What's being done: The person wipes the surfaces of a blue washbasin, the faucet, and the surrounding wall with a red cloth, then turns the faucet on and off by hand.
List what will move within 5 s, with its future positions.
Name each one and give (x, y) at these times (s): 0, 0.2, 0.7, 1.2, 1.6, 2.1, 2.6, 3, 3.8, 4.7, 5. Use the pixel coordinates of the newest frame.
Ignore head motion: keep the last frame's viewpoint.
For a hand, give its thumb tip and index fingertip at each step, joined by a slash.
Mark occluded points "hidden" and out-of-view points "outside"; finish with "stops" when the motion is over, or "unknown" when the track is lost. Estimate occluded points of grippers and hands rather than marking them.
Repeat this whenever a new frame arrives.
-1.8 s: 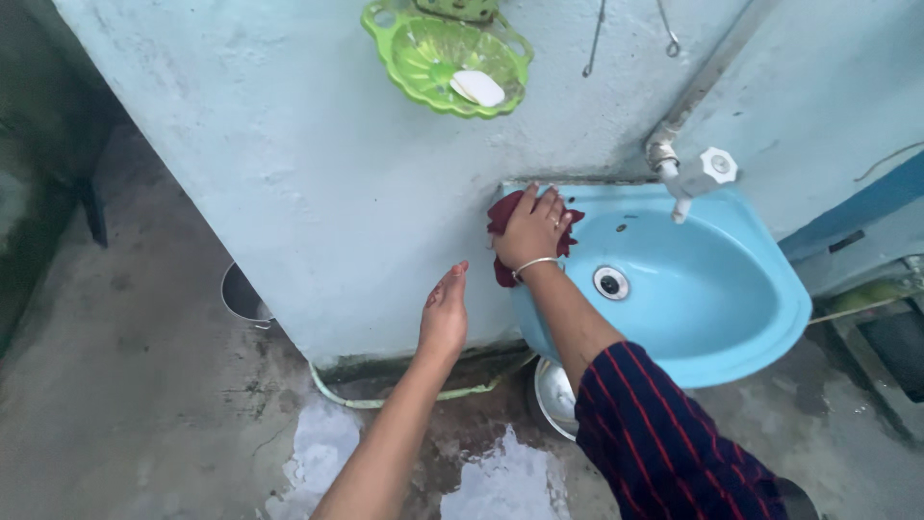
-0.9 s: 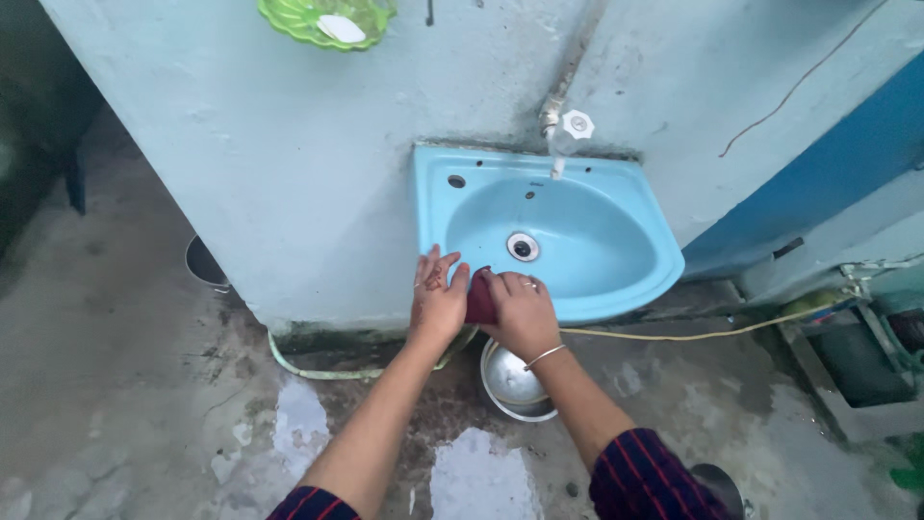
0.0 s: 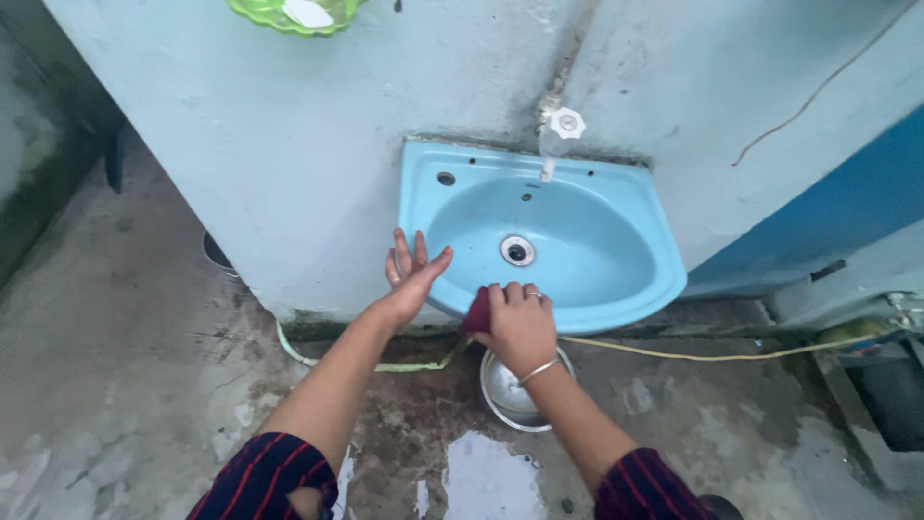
dark red cloth: (487, 312) (443, 294) (411, 244) (417, 213) (422, 256) (513, 323) (546, 334) (463, 311) (420, 198) (424, 189) (451, 197)
left hand: (454, 251)/(417, 233) (411, 224)/(408, 225) (345, 191)/(388, 207) (344, 205)/(379, 212) (396, 221)/(403, 236) (448, 296)/(431, 270) (423, 295)/(424, 272) (446, 271)/(427, 272) (366, 154)/(384, 175) (393, 163)/(396, 169) (425, 176)/(411, 156)
right hand: (473, 339)/(495, 293) (422, 314)/(449, 279) (384, 238)/(446, 216) (394, 207)/(461, 186) (398, 254)/(427, 208) (500, 314)/(506, 287) (535, 301)/(544, 303) (437, 270)/(450, 285) (391, 195)/(425, 158) (406, 199)/(400, 164) (446, 203)/(433, 172)

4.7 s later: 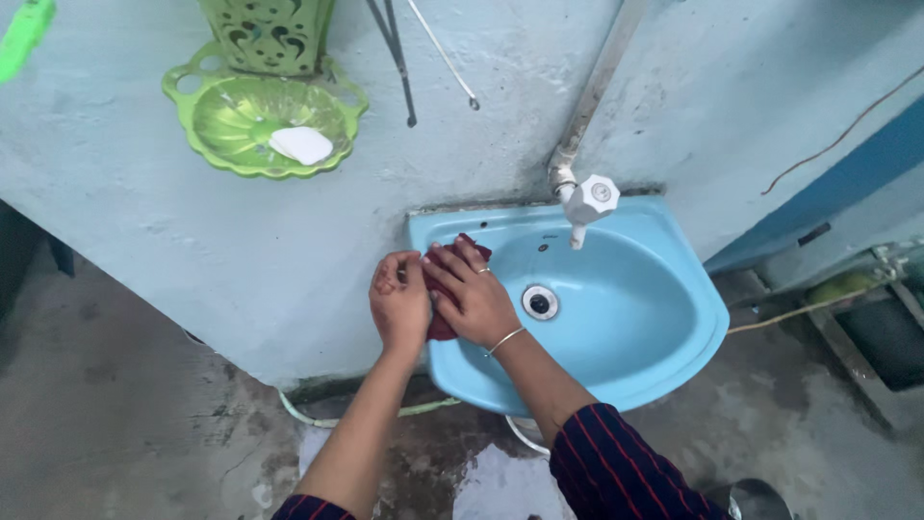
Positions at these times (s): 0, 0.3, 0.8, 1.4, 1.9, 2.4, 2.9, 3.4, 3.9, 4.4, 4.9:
dark red cloth: (453, 283) (479, 279) (552, 256) (524, 238) (464, 241) (464, 243) (473, 240) (475, 239) (479, 246) (501, 239) (509, 231)
left hand: (414, 260)/(416, 263) (451, 268)/(433, 249) (485, 301)/(419, 238) (459, 271)/(405, 243) (438, 269)/(406, 243) (432, 272)/(406, 243) (440, 272)/(406, 246) stops
right hand: (437, 298)/(423, 261) (475, 286)/(455, 257) (553, 266)/(530, 245) (512, 234)/(518, 214) (462, 256)/(444, 232) (442, 260)/(426, 233) (465, 254)/(451, 227) (468, 254)/(455, 225) (470, 252)/(460, 224) (494, 247)/(480, 220) (503, 247)/(488, 218)

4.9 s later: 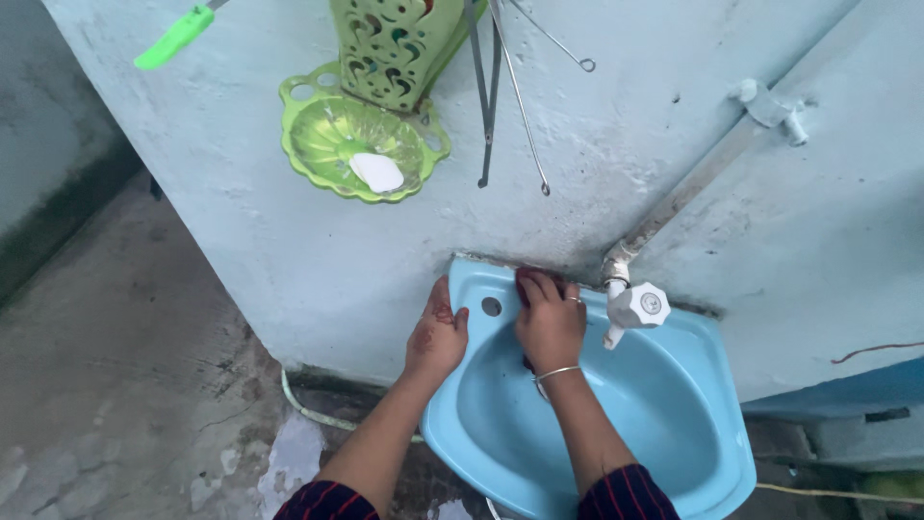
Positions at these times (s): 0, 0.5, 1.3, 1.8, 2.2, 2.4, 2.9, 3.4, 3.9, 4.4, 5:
dark red cloth: (539, 296) (508, 291) (503, 291) (505, 299) (470, 371) (497, 416) (456, 456) (639, 506) (558, 502) (444, 438) (613, 491)
left hand: (464, 311)/(443, 276) (464, 310)/(442, 275) (462, 313)/(445, 276) (462, 311)/(441, 274) (448, 290)/(440, 270) (447, 300)/(439, 272) (444, 348)/(431, 311) (436, 353)/(426, 321) (443, 351)/(426, 318) stops
right hand: (527, 309)/(523, 277) (492, 299)/(483, 266) (481, 289)/(472, 262) (490, 303)/(491, 272) (469, 365)/(458, 331) (503, 391)/(487, 353) (454, 430)/(467, 416) (644, 476)/(636, 451) (556, 475)/(551, 463) (438, 419)/(450, 418) (584, 465)/(624, 465)

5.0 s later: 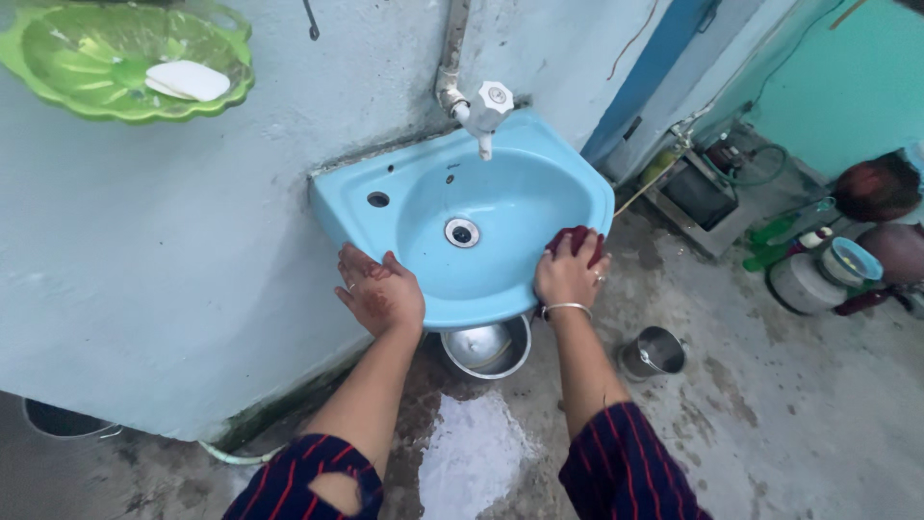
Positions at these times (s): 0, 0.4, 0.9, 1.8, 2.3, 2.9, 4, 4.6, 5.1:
dark red cloth: (573, 251) (597, 216) (570, 239) (459, 296) (555, 266) (535, 271) (472, 309) (471, 303) (430, 309)
left hand: (388, 256)/(344, 245) (391, 254)/(349, 245) (392, 253)/(344, 243) (390, 258)/(347, 241) (394, 257)/(347, 242) (392, 254)/(345, 241) (392, 253)/(344, 240) (486, 309)/(470, 285) (449, 283)/(441, 271)
right hand: (545, 253)/(566, 231) (580, 224)/(592, 198) (552, 242)/(552, 233) (441, 305)/(437, 290) (549, 266)/(534, 263) (523, 268)/(516, 273) (536, 266)/(593, 258) (544, 266)/(596, 255) (546, 272)/(598, 257)

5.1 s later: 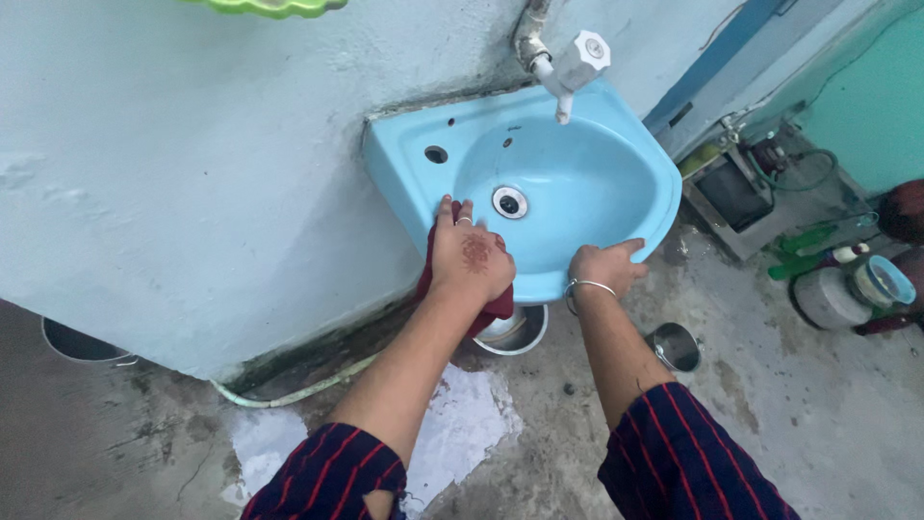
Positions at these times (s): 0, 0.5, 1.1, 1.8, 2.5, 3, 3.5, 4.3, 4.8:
dark red cloth: (465, 274) (474, 287) (470, 284) (405, 193) (461, 276) (409, 197) (460, 277) (402, 188) (460, 281)
left hand: (500, 249)/(489, 236) (512, 264)/(499, 270) (523, 273)/(507, 280) (419, 177)/(418, 154) (481, 296)/(483, 265) (431, 179)/(420, 150) (510, 293)/(500, 279) (433, 158)/(413, 155) (511, 281)/(488, 279)

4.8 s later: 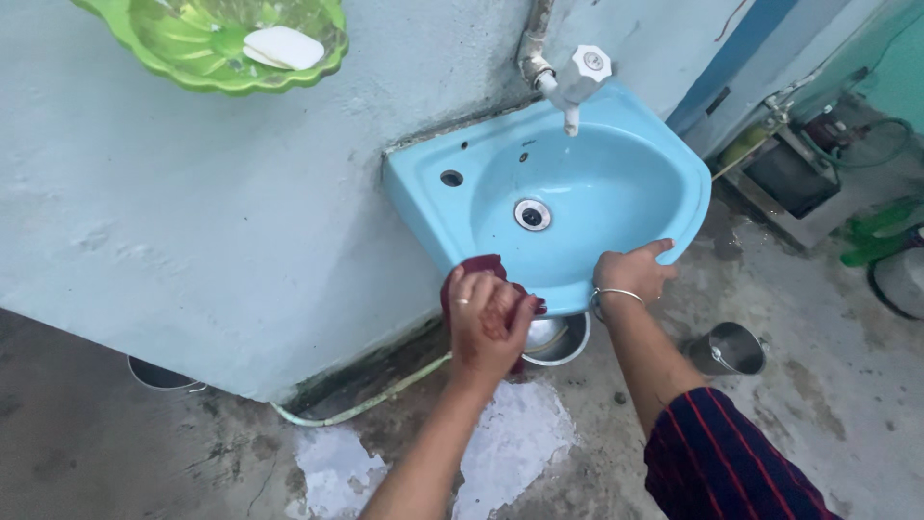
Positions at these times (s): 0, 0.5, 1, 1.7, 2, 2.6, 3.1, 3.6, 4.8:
dark red cloth: (487, 300) (475, 295) (494, 283) (448, 248) (460, 269) (490, 292) (500, 298) (512, 293) (455, 241)
left hand: (532, 301)/(509, 300) (540, 272)/(519, 285) (541, 267)/(525, 253) (484, 248)/(474, 238) (494, 265)/(480, 263) (519, 256)/(499, 248) (535, 259)/(519, 257) (572, 271)/(558, 270) (488, 252)/(481, 249)

